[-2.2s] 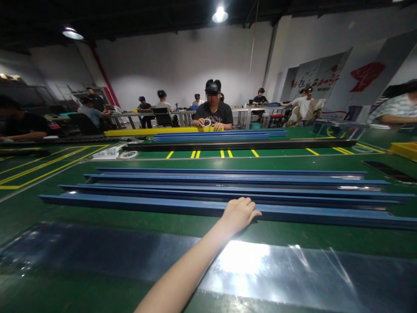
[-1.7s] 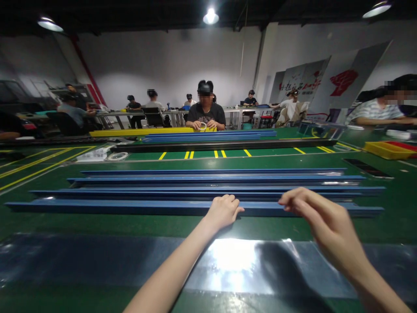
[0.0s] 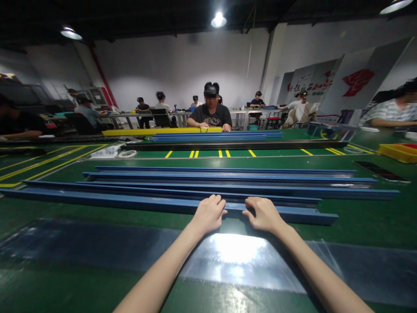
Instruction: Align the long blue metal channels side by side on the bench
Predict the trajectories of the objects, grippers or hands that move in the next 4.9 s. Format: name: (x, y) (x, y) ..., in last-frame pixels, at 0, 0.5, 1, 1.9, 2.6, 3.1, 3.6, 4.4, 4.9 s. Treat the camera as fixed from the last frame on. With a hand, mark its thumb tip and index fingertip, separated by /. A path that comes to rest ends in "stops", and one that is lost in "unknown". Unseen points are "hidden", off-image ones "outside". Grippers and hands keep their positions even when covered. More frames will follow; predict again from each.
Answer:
long blue metal channel: (163, 203) (155, 202) (148, 204) (143, 204) stops
clear plastic film strip: hidden hidden hidden hidden hidden (270, 259) (269, 257) (266, 242) (266, 228)
left hand: (224, 212)/(222, 211) (224, 211)/(222, 210) (223, 209)/(221, 209) (225, 212)/(222, 208) (231, 215)/(233, 211) (243, 242)/(234, 236) (241, 236)/(234, 231) (238, 219)/(230, 216) (233, 217)/(234, 209)
right hand: (244, 211)/(248, 213) (251, 213)/(254, 210) (264, 213)/(273, 214) (249, 212)/(258, 212) (249, 213)/(259, 213) (252, 214)/(259, 213) (250, 214)/(253, 211) (247, 218)/(252, 222) (267, 200)/(268, 205)

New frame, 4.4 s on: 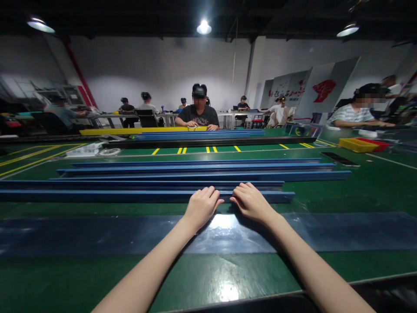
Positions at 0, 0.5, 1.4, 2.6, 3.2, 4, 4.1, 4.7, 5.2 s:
clear plastic film strip: (248, 217) (247, 206) (244, 190) (209, 187) (215, 185) (215, 186) (215, 186) (208, 189) (189, 190)
left hand: (222, 200)/(216, 200) (218, 200)/(220, 193) (216, 196)/(215, 185) (217, 200)/(217, 186) (210, 191)/(204, 182) (210, 194)/(208, 185) (210, 194)/(208, 185) (219, 206)/(221, 190) (210, 191)/(207, 186)
right hand: (231, 198)/(235, 203) (248, 182)/(249, 188) (274, 175)/(274, 178) (262, 179)/(263, 183) (272, 179)/(275, 181) (265, 179)/(266, 182) (265, 180)/(266, 183) (272, 178)/(277, 184) (247, 185)/(248, 184)

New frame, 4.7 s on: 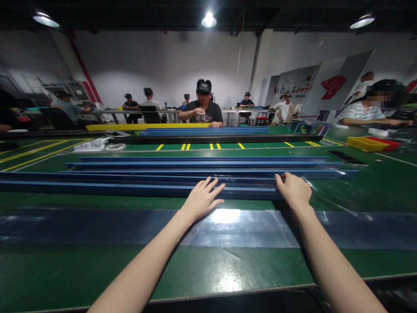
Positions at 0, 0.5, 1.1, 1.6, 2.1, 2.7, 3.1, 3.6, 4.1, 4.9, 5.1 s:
clear plastic film strip: (212, 185) (193, 185) (180, 184) (169, 185) (166, 184) (159, 185) stops
left hand: (224, 202)/(225, 186) (215, 187)/(211, 182) (209, 181)/(203, 186) (222, 195)/(222, 184) (212, 182)/(203, 186) (219, 192)/(216, 186) (216, 188)/(210, 186) (220, 192)/(217, 184) (221, 196)/(222, 185) (217, 196)/(223, 187) (217, 196)/(222, 187)
right hand: (277, 175)/(282, 181) (252, 181)/(253, 181) (258, 176)/(261, 183) (242, 187)/(239, 184) (255, 176)/(259, 185) (245, 184)/(241, 182) (247, 185)/(248, 178) (249, 182)/(251, 184) (247, 186)/(249, 182) stops

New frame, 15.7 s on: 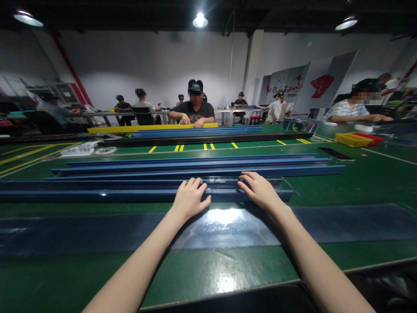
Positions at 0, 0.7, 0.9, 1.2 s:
left hand: (209, 196)/(205, 190) (214, 201)/(217, 188) (213, 200)/(215, 189) (211, 197)/(207, 191)

